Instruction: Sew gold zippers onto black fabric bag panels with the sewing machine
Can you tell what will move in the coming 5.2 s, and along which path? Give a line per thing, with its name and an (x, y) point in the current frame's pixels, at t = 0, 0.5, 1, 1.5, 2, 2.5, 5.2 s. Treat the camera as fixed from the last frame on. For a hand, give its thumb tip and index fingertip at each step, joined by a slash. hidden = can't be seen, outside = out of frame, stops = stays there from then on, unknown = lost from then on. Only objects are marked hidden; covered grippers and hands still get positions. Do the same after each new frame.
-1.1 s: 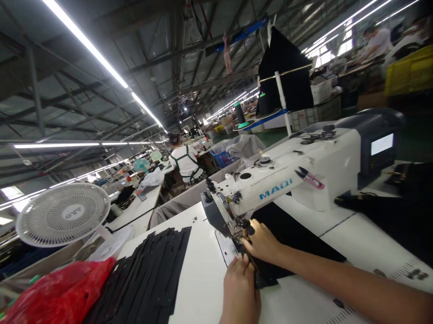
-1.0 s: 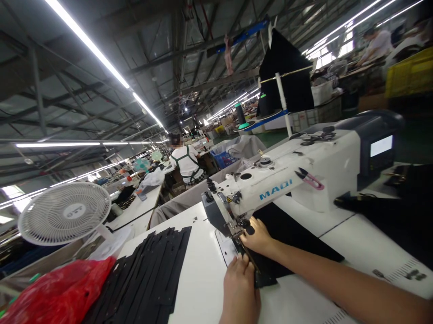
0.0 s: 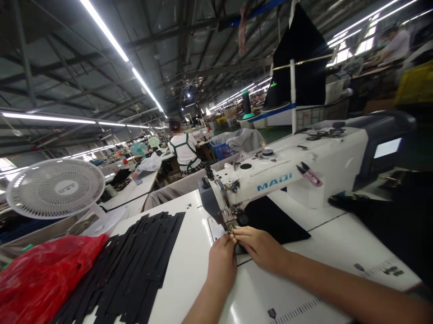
black fabric panel with gold zipper: (269, 220) (264, 224) (261, 226) (267, 218) (261, 214) (260, 214) (274, 250)
left hand: (228, 253)/(239, 242) (236, 262)/(244, 258) (229, 260)/(234, 248) (232, 247)/(237, 248) (230, 237)/(232, 238) (229, 237)/(231, 237) (257, 261)/(262, 253)
right hand: (242, 240)/(232, 241) (275, 207)/(278, 209) (271, 220)/(265, 214) (249, 244)/(238, 241) (246, 234)/(231, 234) (243, 231)/(231, 234) unknown

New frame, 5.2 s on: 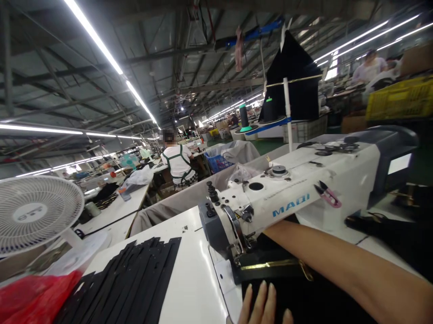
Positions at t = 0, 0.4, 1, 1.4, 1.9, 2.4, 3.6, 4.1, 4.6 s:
black fabric panel with gold zipper: (298, 293) (326, 318) outside (313, 323) (309, 319) outside outside outside outside
left hand: (278, 311)/(283, 298) (265, 319)/(259, 292) (242, 281)/(247, 277) (240, 276)/(245, 277) (238, 278)/(245, 277) (234, 297)/(228, 278) unknown

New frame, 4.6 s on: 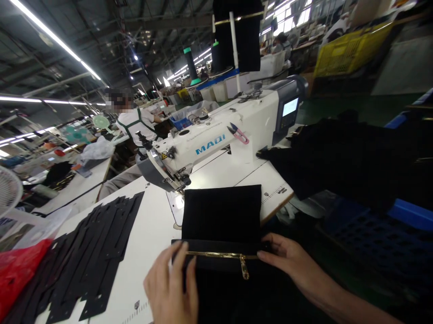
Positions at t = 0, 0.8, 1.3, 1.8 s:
left hand: (196, 262)/(190, 249) (215, 270)/(218, 281) (185, 251)/(174, 241) (172, 253)/(163, 241)
right hand: (255, 251)/(257, 249) (252, 257)/(255, 256) (255, 236)/(250, 244) (260, 267)/(256, 259)

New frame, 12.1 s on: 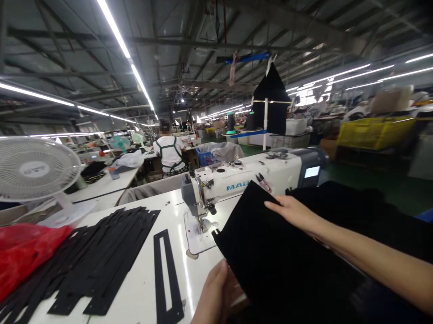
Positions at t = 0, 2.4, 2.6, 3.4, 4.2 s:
black fabric panel with gold zipper: (281, 261) (271, 269) (260, 264) (262, 259) (259, 262)
right hand: (265, 200)/(266, 206) (218, 226)/(225, 230) (203, 233)/(210, 235) (253, 208)/(256, 212) (241, 250)/(240, 241)

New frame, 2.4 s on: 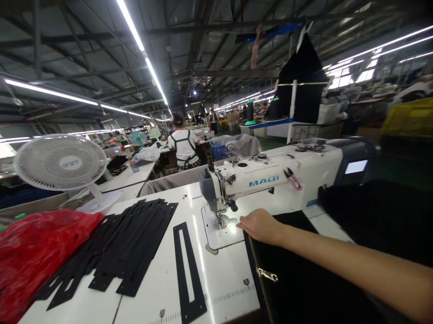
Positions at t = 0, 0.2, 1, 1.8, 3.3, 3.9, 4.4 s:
black fabric panel with gold zipper: (304, 274) (288, 266) (291, 261) (288, 264) (277, 250) (276, 263) (275, 255)
black slotted trim strip: (189, 272) (189, 272) (189, 272) (189, 272) (204, 264) (238, 271) (237, 260)
right hand: (240, 222)/(247, 227) (223, 227)/(229, 230) (278, 205)/(281, 209) (266, 249)/(264, 240) (239, 248)/(232, 231) (240, 253)/(228, 236) (241, 252)/(227, 232)

